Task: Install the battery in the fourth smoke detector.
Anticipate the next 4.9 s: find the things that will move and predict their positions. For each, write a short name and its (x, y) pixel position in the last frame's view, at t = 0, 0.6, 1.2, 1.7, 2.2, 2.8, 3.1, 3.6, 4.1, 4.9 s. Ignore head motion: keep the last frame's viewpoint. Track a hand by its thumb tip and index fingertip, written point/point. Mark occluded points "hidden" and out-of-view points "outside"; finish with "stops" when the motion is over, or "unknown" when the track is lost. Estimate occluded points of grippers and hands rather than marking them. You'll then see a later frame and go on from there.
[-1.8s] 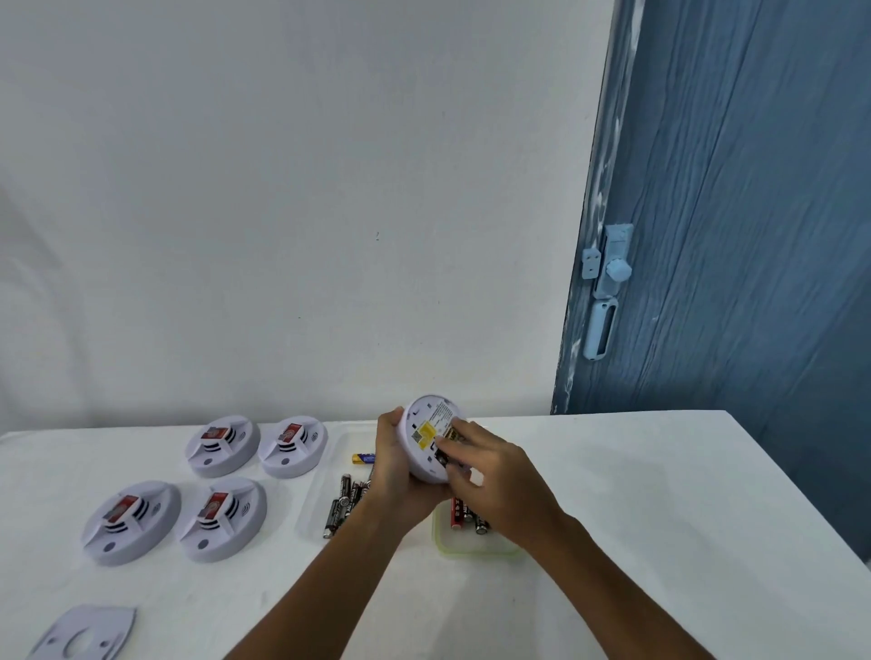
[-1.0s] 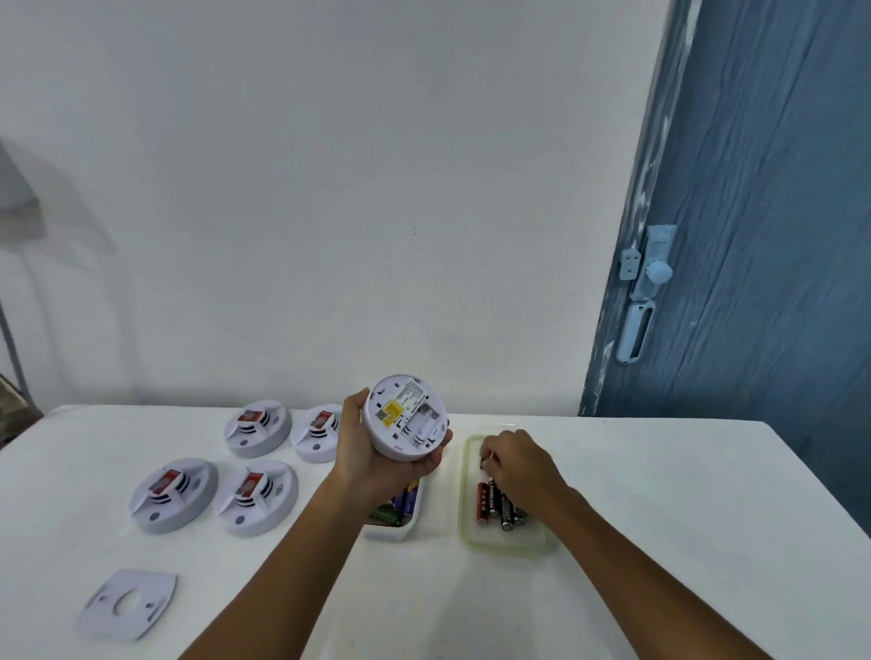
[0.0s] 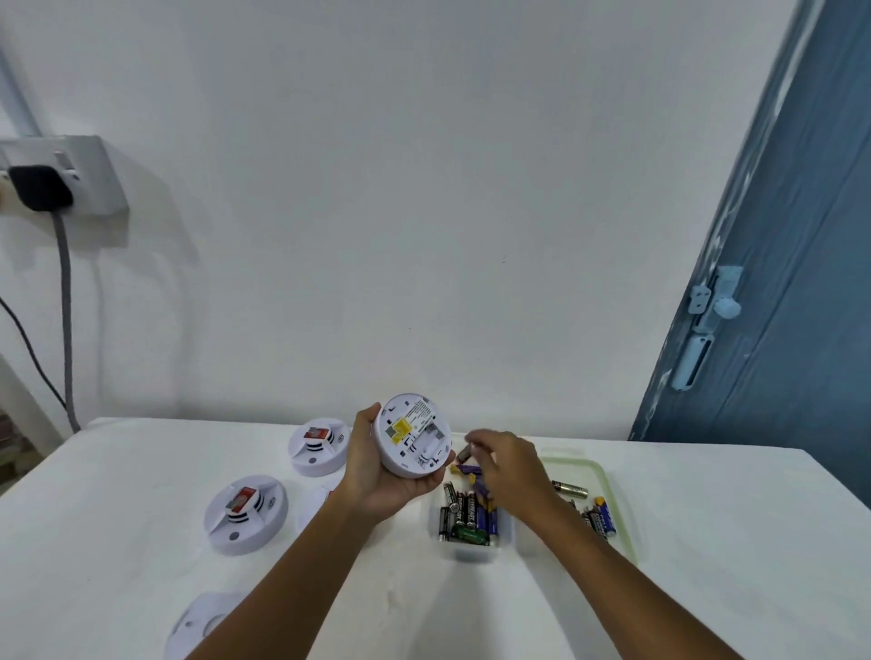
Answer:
white round smoke detector: (414, 434) (417, 425) (415, 429) (418, 427) (415, 418) (406, 425) (391, 420) (395, 423) (406, 423) (419, 427)
black AA battery: (467, 452) (467, 427) (438, 441) (436, 443) (433, 433) (423, 439) (411, 431) (414, 434) (423, 442) (438, 435)
black AA battery: hidden hidden hidden hidden hidden hidden (452, 452) (457, 442) (421, 421) (430, 430)
left hand: (390, 405)/(434, 414) (391, 394)/(437, 400) (389, 401)/(434, 409) (392, 399)/(436, 406) (393, 391)/(436, 398) (382, 397)/(423, 399) (367, 394)/(413, 395) (366, 396)/(411, 400) (382, 395)/(429, 401) (390, 398)/(442, 404)
right hand: (477, 444)/(463, 442) (483, 417)/(475, 411) (439, 435)/(448, 421) (458, 439)/(443, 415) (480, 453)/(464, 444) (447, 484)/(446, 477) (460, 440)/(453, 431) (459, 430)/(456, 422) (427, 428)/(429, 424) (410, 456)/(454, 398)

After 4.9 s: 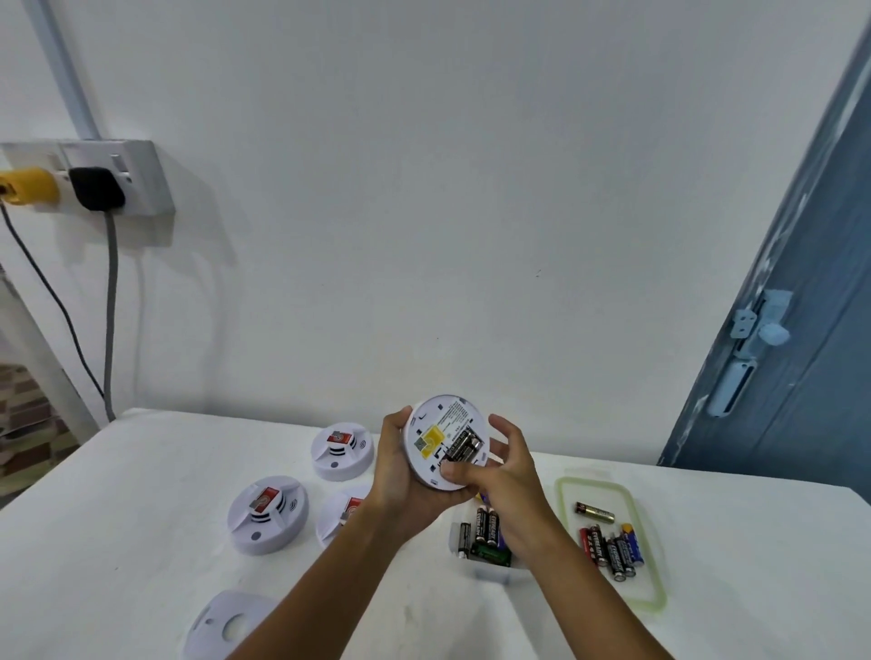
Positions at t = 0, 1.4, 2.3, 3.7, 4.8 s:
white round smoke detector: (446, 442) (441, 456) (416, 465) (85, 615) (82, 622)
white mounting plate: (229, 625) (229, 625) (229, 625) (191, 599) (79, 619)
black AA battery: (465, 452) (456, 477) (431, 486) (117, 615) hidden
black AA battery: (457, 445) (448, 466) (423, 476) (102, 614) hidden
left hand: (419, 411)/(471, 420) (408, 419)/(462, 433) (385, 427)/(437, 443) (29, 606)/(135, 559) (49, 600)/(136, 563)
right hand: (436, 471)/(481, 414) (456, 462)/(464, 433) (435, 467)/(439, 442) (183, 630)/(202, 565) (83, 639)/(76, 573)

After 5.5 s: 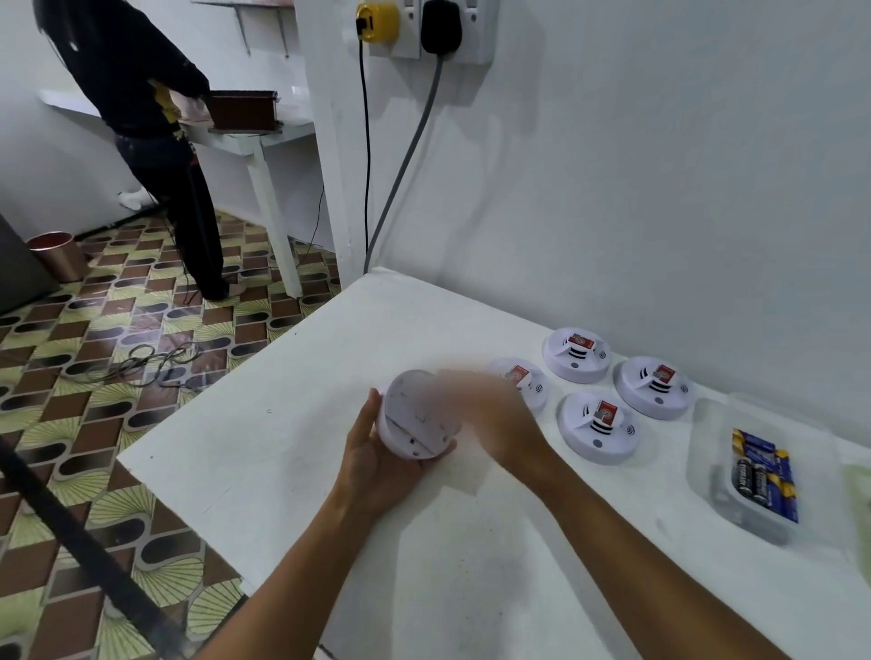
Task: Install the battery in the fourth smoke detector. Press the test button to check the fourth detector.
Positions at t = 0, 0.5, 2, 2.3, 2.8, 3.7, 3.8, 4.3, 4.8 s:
white round smoke detector: (416, 415) (482, 436) (529, 471) (528, 472) (527, 472) (526, 465) stops
left hand: (392, 388)/(438, 384) (499, 444)/(478, 367) (501, 467)/(497, 437) (501, 469)/(493, 435) (498, 469)/(491, 435) (501, 472)/(490, 434) (503, 471)/(490, 434) (491, 468)/(486, 434) (495, 467)/(487, 434)
right hand: (447, 385)/(435, 377) (520, 411)/(477, 423) (517, 508)/(528, 435) (518, 509)/(528, 436) (547, 463)/(528, 435) (583, 443)/(530, 435) (583, 443)/(532, 437) (580, 447)/(538, 442) (576, 450)/(538, 443)

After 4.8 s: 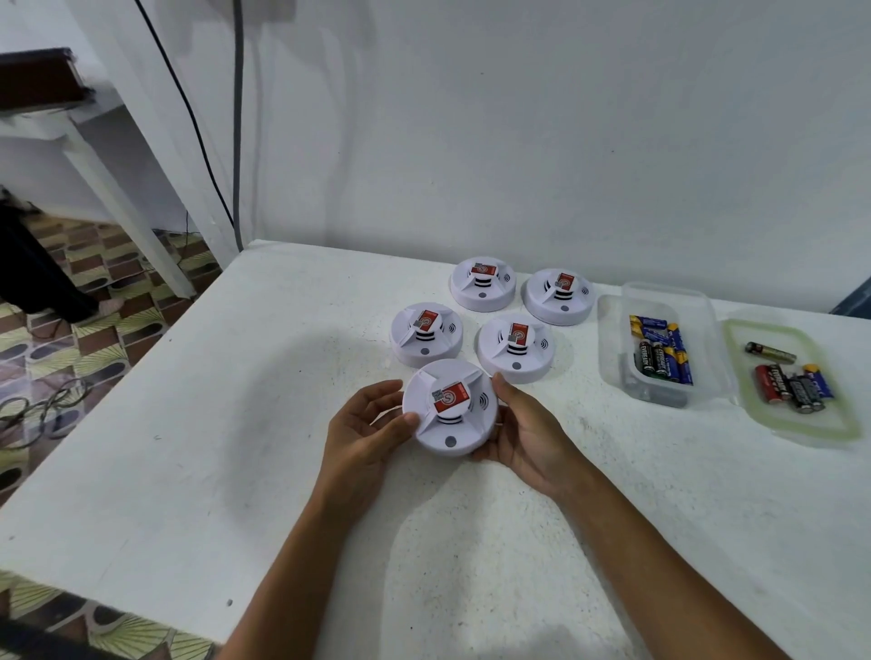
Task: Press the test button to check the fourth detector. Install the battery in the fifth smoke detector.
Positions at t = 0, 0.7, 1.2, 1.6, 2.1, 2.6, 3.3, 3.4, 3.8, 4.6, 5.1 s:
white round smoke detector: (450, 407) (449, 405) (448, 405) (447, 405) (448, 409) (433, 269) (412, 278) (411, 277) (413, 270) (404, 271) (404, 271)
white round smoke detector: (483, 283) (483, 283) (483, 283) (483, 283) (483, 283) (483, 283) (477, 292) (476, 291) (478, 289) (533, 221) (503, 217)
white mounting plate: hidden hidden hidden hidden hidden hidden hidden hidden hidden (552, 215) (525, 210)
left hand: (418, 420)/(407, 389) (418, 418)/(408, 388) (414, 418)/(407, 390) (421, 417)/(409, 388) (422, 416)/(412, 393) (465, 303)/(421, 228) (430, 291)/(396, 243) (430, 291)/(394, 242) (441, 282)/(399, 228) (547, 174)/(567, 173) (517, 168)/(539, 152)
right hand: (494, 379)/(459, 382) (495, 377)/(458, 384) (491, 379)/(458, 386) (491, 379)/(457, 386) (490, 384)/(459, 388) (468, 256)/(444, 273) (468, 304)/(477, 261) (467, 303)/(476, 260) (465, 294)/(482, 245) (555, 219)/(566, 190) (512, 214)/(539, 164)

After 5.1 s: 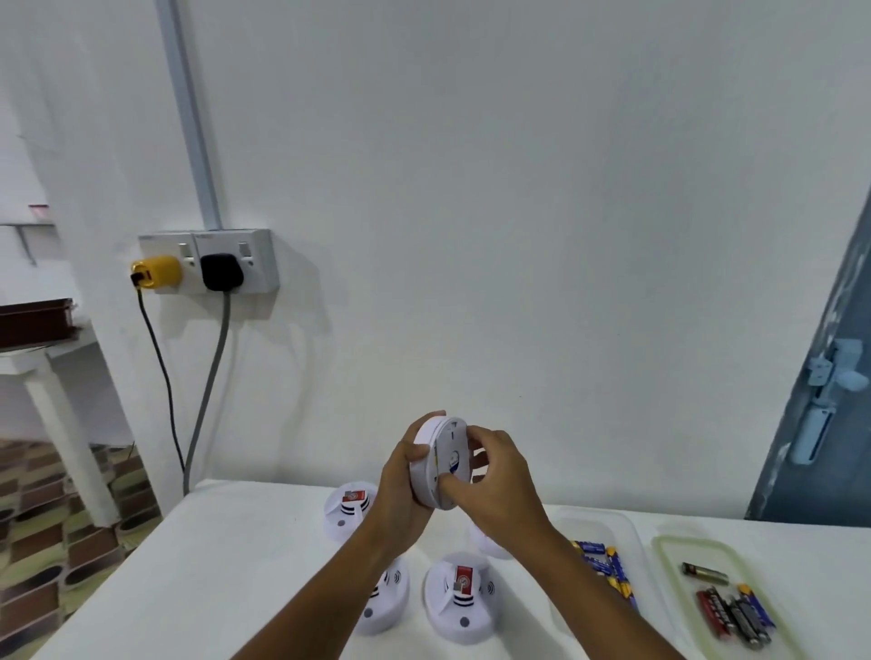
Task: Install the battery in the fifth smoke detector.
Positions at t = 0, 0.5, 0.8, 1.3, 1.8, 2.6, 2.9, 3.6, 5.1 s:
white round smoke detector: (435, 463) (419, 493) (376, 521) (383, 545) (634, 518) (685, 539) (687, 540) (654, 523) (657, 521)
white mounting plate: (450, 463) (434, 491) (425, 543) outside outside stops
blue and yellow battery: hidden hidden (380, 539) (396, 560) (661, 533) (716, 555) (728, 548) hidden hidden
blue and yellow battery: hidden hidden (384, 552) (398, 574) (660, 547) (717, 570) (717, 564) (676, 534) (692, 533)
left hand: (433, 446)/(453, 420) (413, 466)/(442, 459) (361, 498)/(396, 499) (361, 525)/(396, 515) (647, 491)/(675, 493) (699, 519)/(723, 496) (730, 522)/(709, 493) (666, 501)/(687, 487) (673, 494)/(706, 504)
right hand: (436, 477)/(456, 427) (420, 528)/(435, 459) (412, 551)/(424, 532) outside/(413, 638) (716, 566)/(719, 553) (751, 554)/(759, 564) (745, 549)/(761, 547) (740, 538)/(730, 528) (733, 541)/(711, 531)

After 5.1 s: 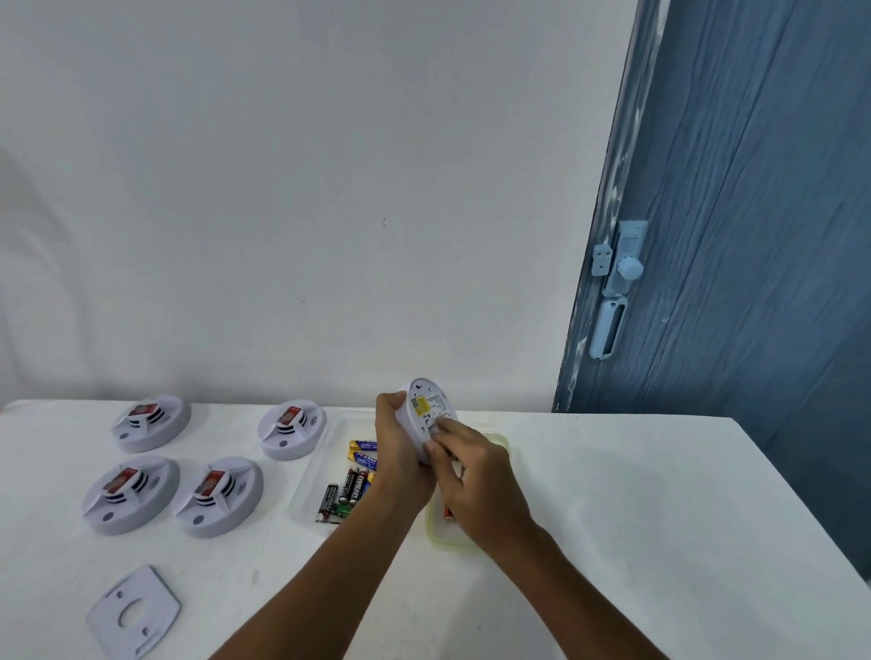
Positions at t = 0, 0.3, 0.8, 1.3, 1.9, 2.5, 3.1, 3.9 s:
white round smoke detector: (427, 419) (407, 400) (405, 404) (400, 419) (342, 424) (263, 441) (258, 426) (261, 424)
blue and yellow battery: (437, 430) (452, 448) (476, 477) stops
black AA battery: hidden hidden hidden hidden hidden hidden (287, 433) (268, 444)
left hand: (409, 395)/(442, 403) (386, 375)/(408, 377) (381, 382)/(407, 377) (375, 397)/(405, 392) (307, 406)/(355, 386) (231, 418)/(285, 402) (227, 404)/(282, 388) (223, 406)/(277, 391)
right hand: (431, 438)/(430, 429) (503, 395)/(484, 390) (511, 437)/(498, 434) (513, 474)/(491, 459) (444, 455)/(428, 445) (358, 479)/(348, 469) (269, 448)/(284, 414) (285, 485)/(273, 439)

